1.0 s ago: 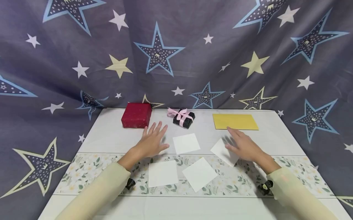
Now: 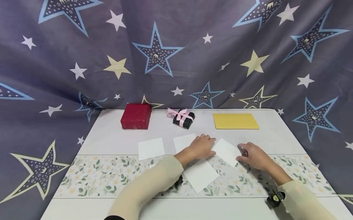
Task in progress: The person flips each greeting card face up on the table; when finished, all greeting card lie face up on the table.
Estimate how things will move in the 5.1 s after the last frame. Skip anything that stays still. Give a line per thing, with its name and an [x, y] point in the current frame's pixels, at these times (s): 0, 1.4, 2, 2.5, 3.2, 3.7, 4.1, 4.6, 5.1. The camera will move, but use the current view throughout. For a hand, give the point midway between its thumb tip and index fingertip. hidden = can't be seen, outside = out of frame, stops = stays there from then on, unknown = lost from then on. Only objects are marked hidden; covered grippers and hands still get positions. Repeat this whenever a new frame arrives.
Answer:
white greeting card with calligraphy: [226, 152] [227, 151] [228, 151] [227, 146] [225, 136] [225, 142] [228, 143] stops
left hand: [212, 145] [213, 149] [214, 147] [210, 140] [209, 135] [212, 137] [214, 139] stops
right hand: [233, 151] [233, 153] [232, 152] [233, 145] [234, 139] stops

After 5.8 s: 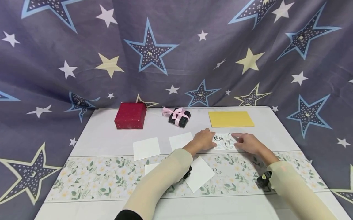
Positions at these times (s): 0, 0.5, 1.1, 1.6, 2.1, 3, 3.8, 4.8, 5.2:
white greeting card with calligraphy: [180, 141] [180, 141] [180, 141] [180, 141] [183, 145] [182, 144] [183, 140] [186, 136] [186, 137]
left hand: [212, 138] [208, 136] [189, 132] [174, 135] [169, 141] [169, 142] [169, 135] [173, 135] [172, 132]
right hand: [228, 138] [227, 137] [213, 132] [196, 134] [188, 135] [186, 137] [191, 137] [193, 133] [193, 132]

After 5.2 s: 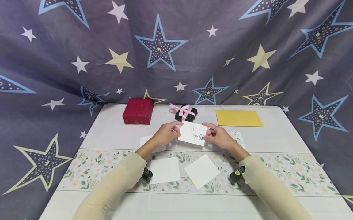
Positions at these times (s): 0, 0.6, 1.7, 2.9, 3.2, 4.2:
white greeting card with calligraphy: [193, 133] [194, 143] [199, 137] [226, 157] [232, 163] [237, 161]
left hand: [178, 129] [183, 131] [186, 135] [214, 147] [223, 155] [227, 155]
right hand: [200, 130] [198, 132] [208, 130] [230, 151] [236, 156] [239, 157]

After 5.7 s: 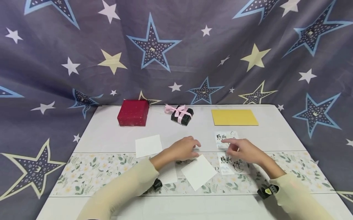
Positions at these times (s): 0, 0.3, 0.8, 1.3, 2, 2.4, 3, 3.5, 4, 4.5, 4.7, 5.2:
white greeting card with calligraphy: [199, 172] [199, 172] [199, 173] [199, 172] [200, 157] [199, 146] [199, 139] stops
left hand: [196, 151] [186, 161] [185, 169] [185, 168] [183, 156] [185, 145] [185, 141] [186, 137] [187, 137] stops
right hand: [220, 147] [205, 153] [199, 161] [200, 162] [208, 152] [207, 144] [206, 138] [205, 135] stops

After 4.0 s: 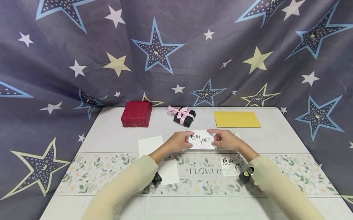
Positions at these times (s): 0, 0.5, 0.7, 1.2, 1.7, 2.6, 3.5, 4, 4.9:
left hand: [190, 138] [190, 140] [190, 139] [190, 140] [190, 141] [159, 136] [137, 146] stops
right hand: [206, 137] [205, 138] [205, 138] [205, 138] [205, 139] [187, 132] [157, 142] stops

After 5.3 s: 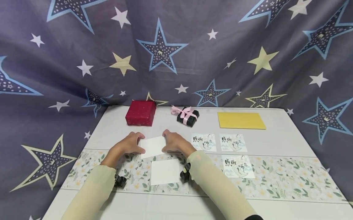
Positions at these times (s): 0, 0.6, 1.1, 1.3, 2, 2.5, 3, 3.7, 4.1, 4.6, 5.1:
white greeting card with calligraphy: [153, 147] [155, 142] [160, 133] [162, 133] [168, 136] [174, 147] [177, 157] [189, 151] [197, 159] [205, 166] [205, 165]
left hand: [142, 144] [142, 137] [146, 132] [147, 133] [153, 133] [163, 134] [175, 139] [175, 143] [185, 147] [196, 157] [197, 157]
right hand: [160, 142] [163, 138] [170, 132] [170, 132] [176, 131] [181, 136] [183, 140] [196, 143] [201, 154] [208, 162] [208, 161]

